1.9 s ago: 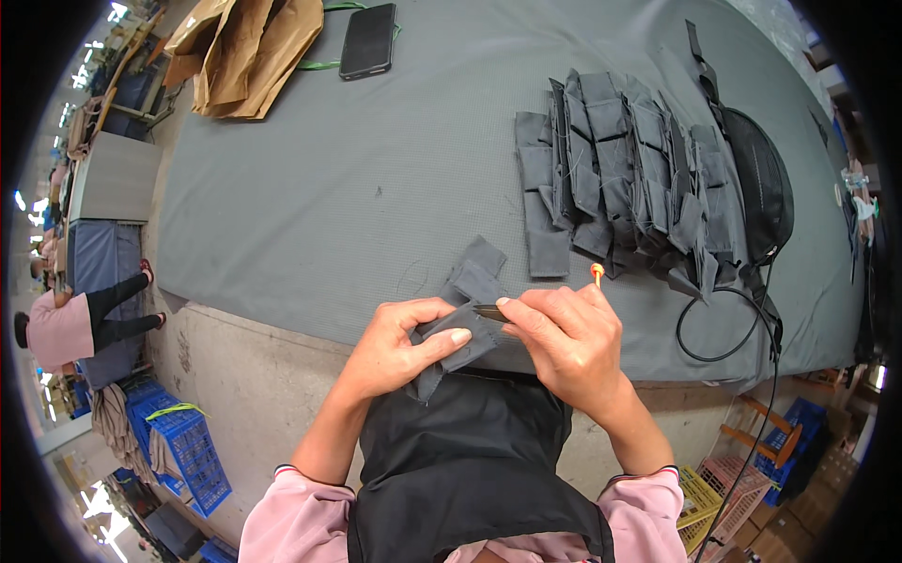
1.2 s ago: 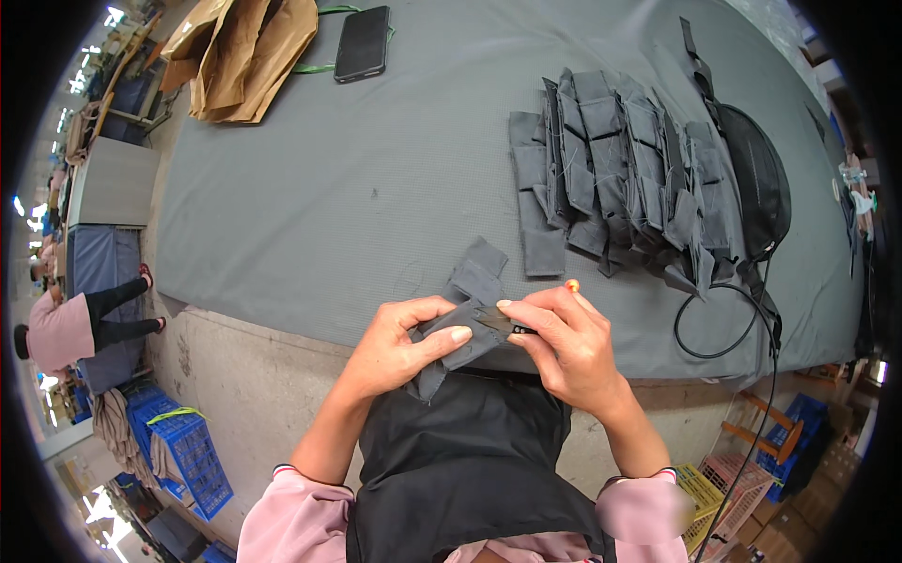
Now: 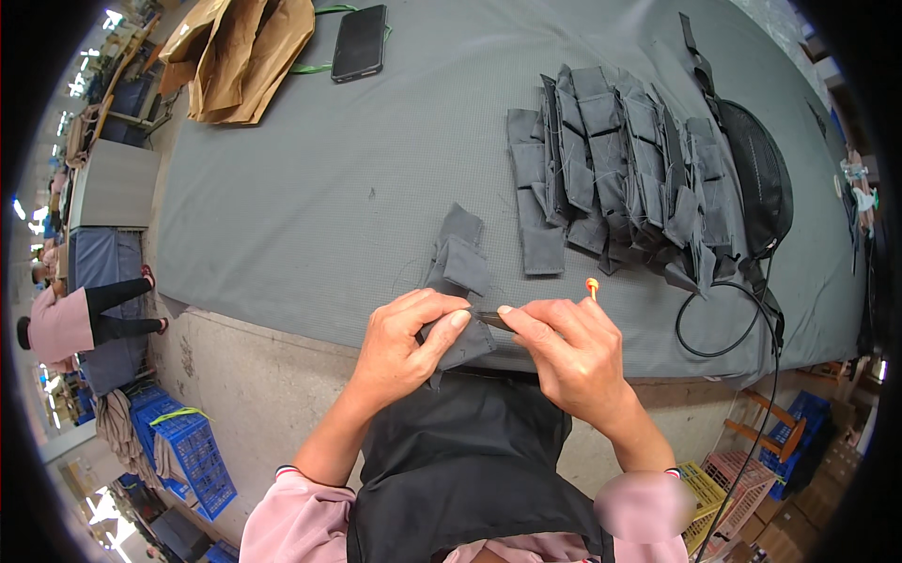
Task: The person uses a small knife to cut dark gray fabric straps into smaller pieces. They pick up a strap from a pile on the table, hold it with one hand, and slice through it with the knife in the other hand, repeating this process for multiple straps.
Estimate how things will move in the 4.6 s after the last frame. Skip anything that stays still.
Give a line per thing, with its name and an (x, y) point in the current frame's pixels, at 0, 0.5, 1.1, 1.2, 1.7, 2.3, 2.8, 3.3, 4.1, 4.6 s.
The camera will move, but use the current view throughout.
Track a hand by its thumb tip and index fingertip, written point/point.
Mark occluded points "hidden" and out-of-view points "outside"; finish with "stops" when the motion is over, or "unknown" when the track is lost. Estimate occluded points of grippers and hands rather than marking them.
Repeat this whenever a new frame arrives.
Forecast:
black thread snips with orange tassel: (502, 321) (505, 311) (500, 319) (501, 318) (504, 321) (498, 309) (484, 293) (493, 300) (488, 306) (501, 304)
gray looped fabric strap: (457, 293) (468, 295) (455, 289) (456, 288) (456, 289) (468, 287) (437, 257) (438, 270) (430, 261) (443, 262)
left hand: (459, 316)/(460, 310) (468, 320)/(471, 308) (465, 313)/(463, 301) (464, 313)/(464, 301) (463, 312)/(464, 300) (466, 312)/(467, 299) (448, 279)/(452, 274) (443, 291)/(446, 296) (451, 289)/(455, 284) (468, 295)/(468, 289)
right hand: (534, 337)/(513, 309) (502, 333)/(500, 302) (524, 335)/(515, 307) (523, 334)/(514, 307) (522, 338)/(517, 308) (503, 324)/(496, 295) (496, 311)/(494, 277) (502, 317)/(494, 285) (482, 316)/(493, 285) (488, 317)/(506, 284)

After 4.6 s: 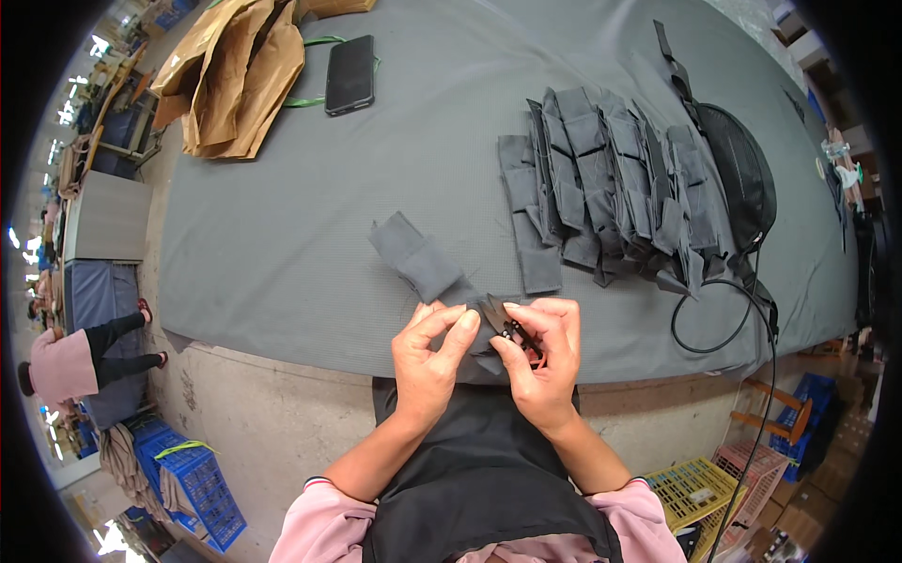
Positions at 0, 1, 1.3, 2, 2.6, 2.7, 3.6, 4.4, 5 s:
black thread snips with orange tassel: (507, 324) (527, 323) (517, 325) (518, 333) (518, 336) (586, 334) (536, 334) (515, 373) (533, 320)
gray looped fabric strap: (450, 289) (455, 288) (464, 300) (469, 304) (471, 304) (464, 306) (465, 309) (470, 306) (471, 318)
left hand: (475, 318)/(474, 312) (480, 316)/(474, 307) (490, 331)/(486, 322) (486, 338)/(486, 330) (489, 346)/(486, 336) (481, 339)/(478, 330) (480, 337)/(475, 330) (474, 312)/(469, 331) (473, 294)/(482, 304)
right hand: (495, 337)/(511, 305) (526, 335)/(530, 303) (533, 339)/(523, 310) (527, 347)/(524, 319) (511, 332)/(513, 325) (527, 348)/(536, 343) (527, 345)/(532, 323) (513, 358)/(511, 324) (510, 324)/(524, 298)

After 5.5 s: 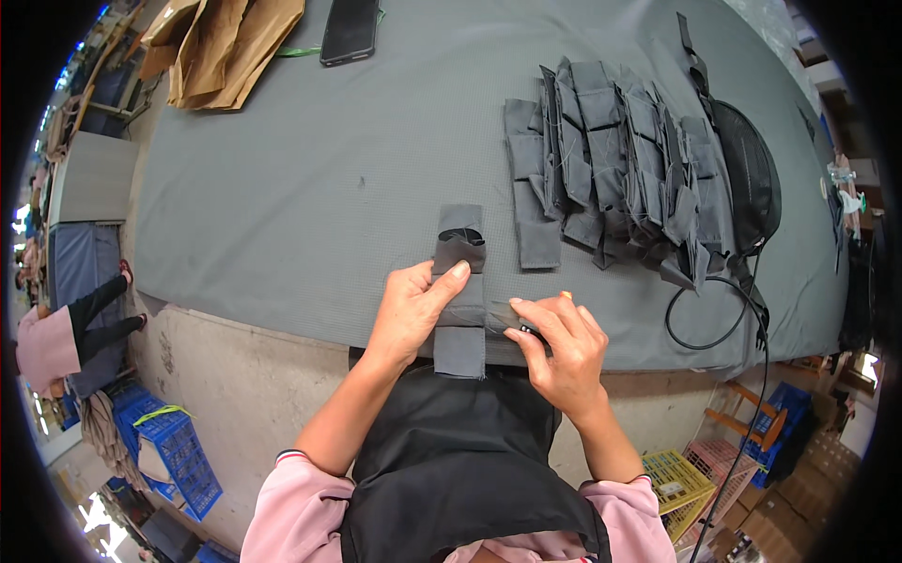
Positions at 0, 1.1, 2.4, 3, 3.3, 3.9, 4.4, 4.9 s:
black thread snips with orange tassel: (517, 324) (516, 322) (495, 331) (525, 319) (561, 282) (570, 208) (570, 238) (536, 270)
gray looped fabric strap: (459, 291) (460, 294) (464, 295) (441, 285) (377, 243) (219, 197) stops
gray looped strap with dark backing: (574, 134) (574, 134) (574, 134) (574, 134) (574, 134) (560, 128) (524, 146) (481, 219)
gray looped strap with dark backing: (551, 141) (551, 141) (551, 141) (551, 141) (551, 141) (537, 135) (498, 140) (515, 151)
left hand: (465, 262)/(472, 277) (467, 270)/(469, 283) (465, 267)/(455, 303) (402, 250)/(429, 266) (315, 236)/(352, 255) (207, 240)/(217, 210) (498, 209)/(502, 182) (459, 214)/(489, 192)
right hand: (513, 329)/(519, 304) (509, 334)/(514, 312) (494, 339)/(505, 323) (497, 328)/(515, 298) (531, 270)/(529, 261) (541, 172)/(577, 144) (541, 226)/(555, 212) (506, 267)/(499, 270)

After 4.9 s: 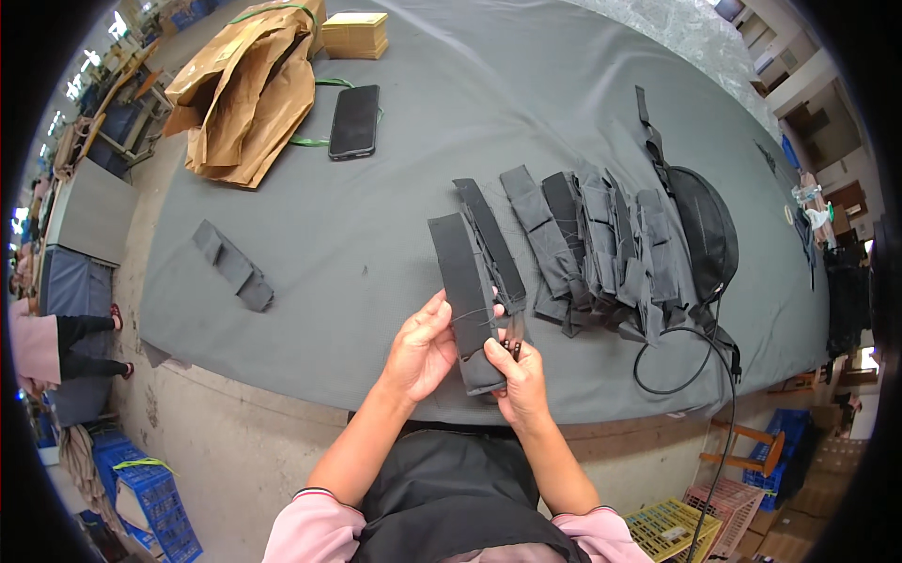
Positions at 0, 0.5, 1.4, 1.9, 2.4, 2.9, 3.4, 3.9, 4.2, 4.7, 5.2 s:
black thread snips with orange tassel: (512, 342) (492, 327) (494, 350) (477, 370) (472, 373) (467, 387) (455, 408) (468, 401) (464, 405) (457, 411) (494, 413)
gray looped strap with dark backing: (465, 303) (470, 325) (448, 374) (446, 381) (445, 383) (434, 399) (431, 411) (434, 409) (434, 410) (437, 404) (468, 370)
left hand: (448, 300)/(472, 280) (462, 354)/(455, 308) (431, 330)/(442, 354) (434, 325)/(444, 354) (436, 328)/(444, 357) (446, 340)/(451, 370) (450, 351)/(455, 383) (455, 355)/(455, 385) (454, 355)/(456, 388) (446, 354)/(448, 388) (451, 387)/(448, 336)
right hand: (487, 341)/(482, 344) (461, 337)/(484, 325) (475, 371)/(474, 349) (481, 379)/(479, 353) (478, 379)/(478, 359) (483, 392)/(476, 375) (482, 401)/(466, 395) (485, 406)/(478, 391) (480, 411)/(478, 396) (478, 411)/(471, 400) (495, 391)/(490, 379)

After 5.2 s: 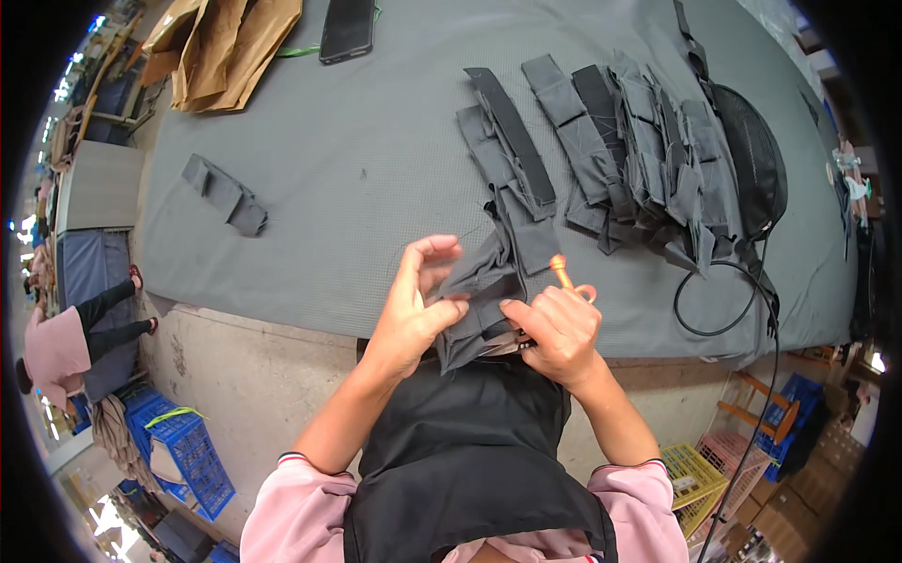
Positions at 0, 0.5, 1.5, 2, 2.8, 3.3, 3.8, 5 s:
black thread snips with orange tassel: (514, 342) (518, 317) (492, 297) (518, 288) (477, 310) (469, 324) (474, 291) (499, 292)
gray looped strap with dark backing: (482, 289) (469, 257) (469, 245) (457, 246) (420, 233) (420, 237) (431, 226) (436, 241)
left hand: (463, 309)/(460, 247) (477, 304)/(449, 255) (473, 302)/(437, 255) (470, 292)/(445, 245) (389, 227)/(450, 224) (386, 226)/(446, 218) (403, 240)/(461, 231) (405, 248)/(442, 237)
right hand: (517, 315)/(510, 300) (520, 328)/(523, 296) (501, 305)/(511, 289) (501, 300)/(511, 271) (461, 315)/(477, 294) (464, 327)/(470, 310) (465, 297)/(473, 272) (492, 303)/(502, 277)

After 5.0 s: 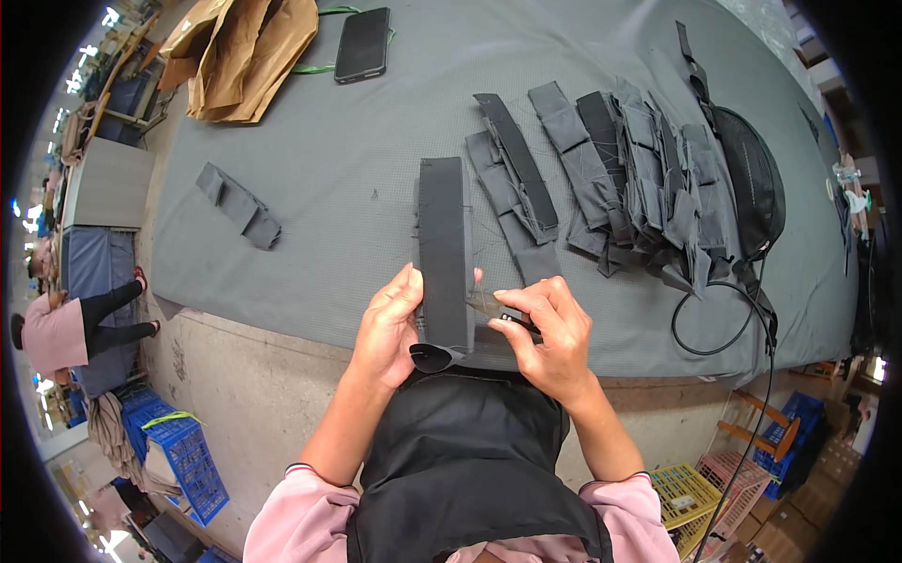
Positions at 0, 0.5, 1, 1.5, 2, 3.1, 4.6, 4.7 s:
black thread snips with orange tassel: (503, 311) (509, 314) (498, 317) (495, 320) (468, 331) (533, 296) (539, 291) (527, 291)
gray looped strap with dark backing: (444, 260) (447, 256) (452, 267) (463, 286) (475, 290) (458, 274) (479, 291) (479, 291)
left hand: (415, 267)/(450, 258) (420, 264)/(451, 259) (425, 272)/(452, 271) (449, 302)/(479, 317) (467, 313)/(488, 317) (463, 291)/(455, 257) (473, 319)/(458, 254) (476, 321)/(460, 256)
right hand: (496, 321)/(506, 296) (508, 322)/(515, 303) (502, 324)/(508, 307) (480, 326)/(490, 302) (470, 336)/(475, 316) (511, 304)/(529, 272) (526, 292)/(534, 276) (520, 290)/(530, 273)

